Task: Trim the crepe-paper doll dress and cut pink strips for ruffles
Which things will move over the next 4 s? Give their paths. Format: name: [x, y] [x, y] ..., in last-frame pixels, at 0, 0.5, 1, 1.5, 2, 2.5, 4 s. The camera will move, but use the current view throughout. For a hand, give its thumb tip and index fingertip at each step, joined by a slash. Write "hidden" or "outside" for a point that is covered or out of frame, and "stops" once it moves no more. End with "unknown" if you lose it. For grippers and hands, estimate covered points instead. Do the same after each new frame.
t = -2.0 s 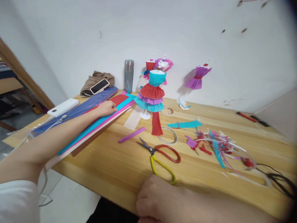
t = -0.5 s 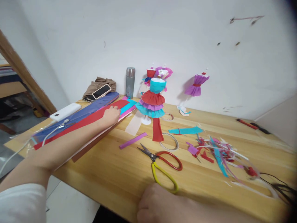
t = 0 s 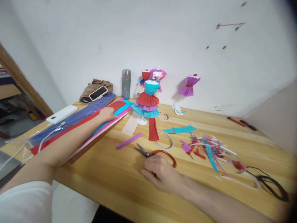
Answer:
red crepe paper sheet: [77, 126] [81, 126] [79, 123] [80, 119] [83, 125] [85, 125] [83, 132]
long turquoise crepe paper sheet: [102, 127] [93, 127] [96, 129] [95, 128] [62, 145] [91, 131] [91, 135]
bright pink crepe paper sheet: [100, 132] [95, 129] [98, 131] [96, 132] [94, 124] [94, 138] [105, 107]
pale pink crepe paper sheet: [90, 141] [90, 141] [90, 141] [89, 140] [85, 130] [88, 147] hidden
left hand: [118, 116]/[112, 116] [112, 112]/[112, 112] [116, 118]/[112, 119] [111, 118]/[111, 119] [111, 110]/[109, 111] [116, 124]/[112, 123] [108, 119]/[108, 121]
right hand: [141, 168]/[152, 179] [138, 174]/[146, 182] [136, 176]/[147, 181] [136, 177]/[146, 181] [138, 180]/[146, 184] [138, 184]/[146, 187] [140, 181]/[148, 188]

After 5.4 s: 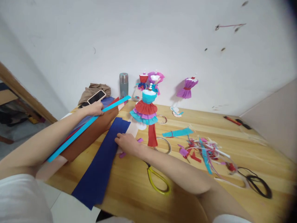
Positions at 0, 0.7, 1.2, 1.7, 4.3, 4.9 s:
brown crepe paper sheet: [90, 135] [95, 169] [95, 169] [95, 169] [123, 133] [276, 123]
dark blue crepe paper sheet: [101, 162] [113, 138] [116, 166] [98, 135] [99, 141] [99, 141]
red crepe paper sheet: [77, 129] [79, 161] [82, 194] stops
long turquoise crepe paper sheet: [86, 126] [84, 157] [82, 189] stops
bright pink crepe paper sheet: [72, 132] [86, 137] [96, 141] stops
pale pink crepe paper sheet: [51, 168] [64, 189] stops
right hand: [119, 145]/[117, 144] [116, 112]/[111, 113] [116, 139]/[114, 141] unknown

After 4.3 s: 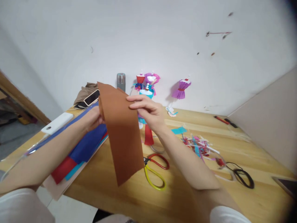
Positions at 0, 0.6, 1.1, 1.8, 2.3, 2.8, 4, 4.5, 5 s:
brown crepe paper sheet: [122, 130] [254, 117] [229, 127] [232, 161] [199, 138] [211, 154] [174, 133] [190, 184] [147, 172]
left hand: [112, 98]/[119, 100] [177, 111]/[176, 97] [209, 144]/[202, 115] [175, 107]/[172, 98] [167, 103]/[165, 99] [173, 104]/[171, 99] unknown
right hand: [137, 107]/[129, 110] [238, 107]/[253, 94] [198, 130]/[197, 117] [215, 129]/[194, 117] [204, 114]/[204, 114] [210, 116]/[212, 116] [188, 135]/[183, 117] [200, 145]/[191, 127] [171, 164]/[159, 151]

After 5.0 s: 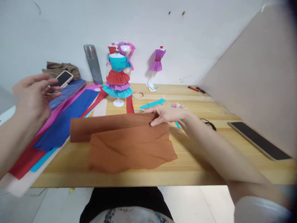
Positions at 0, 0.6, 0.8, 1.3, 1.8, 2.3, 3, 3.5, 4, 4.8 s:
brown crepe paper sheet: [125, 139] [126, 151] [125, 152] [126, 151] [126, 152] [126, 152] [128, 143] [130, 134] [131, 131] [130, 126]
narrow purple paper strip: [113, 123] [117, 120] [113, 119] [97, 114] [98, 110] stops
right hand: [150, 127]/[138, 120] [146, 137]/[133, 135] [145, 137]/[133, 136] [144, 138]/[133, 136] [144, 138]/[133, 136] [144, 138]/[134, 136] [144, 131]/[135, 126] [150, 127]/[140, 114] [147, 121]/[147, 117] [147, 117]/[154, 120]

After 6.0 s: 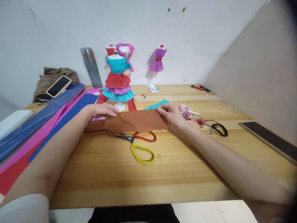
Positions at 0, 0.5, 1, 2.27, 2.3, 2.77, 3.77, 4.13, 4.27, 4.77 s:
brown crepe paper sheet: [130, 122] [127, 116] [120, 110] [121, 113] [121, 114] [128, 124] [130, 125] stops
left hand: [117, 119]/[116, 117] [113, 118]/[116, 115] [110, 110]/[103, 108] [107, 107]/[103, 107] [107, 108]/[104, 108] [114, 124]/[113, 122] [122, 125]/[117, 121] stops
right hand: [154, 109]/[159, 113] [152, 101]/[160, 109] [142, 102]/[148, 103] [143, 105]/[149, 107] [144, 106]/[149, 107] [148, 115]/[154, 116] [146, 122]/[151, 118] [146, 122]/[150, 117] [147, 122]/[151, 118] [146, 117]/[148, 115]

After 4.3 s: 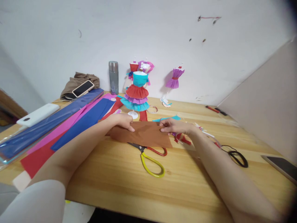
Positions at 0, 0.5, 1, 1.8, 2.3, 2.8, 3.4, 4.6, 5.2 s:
brown crepe paper sheet: [142, 134] [142, 134] [141, 135] [141, 131] [140, 131] [80, 135] [77, 127] [78, 131] [81, 131]
bright pink crepe paper sheet: [66, 124] [66, 124] [66, 124] [66, 124] [66, 124] [66, 124] [66, 124] [67, 122] [69, 114]
thin white tape roll: [154, 133] [154, 133] [154, 133] [154, 133] [154, 133] [154, 133] [143, 129] stops
left hand: [133, 131]/[128, 127] [133, 131]/[128, 128] [133, 132]/[128, 128] [129, 128]/[131, 123] [133, 120]/[133, 123] [90, 126]/[87, 126] [84, 121]/[84, 122] [82, 112]/[77, 111] [81, 99]/[79, 100]
right hand: [159, 133]/[163, 130] [159, 129]/[161, 127] [158, 132]/[156, 128] [159, 125]/[161, 125] [171, 119]/[172, 123] [165, 124]/[165, 126] [148, 127]/[142, 123] [83, 131]/[82, 127] [89, 132]/[86, 127]

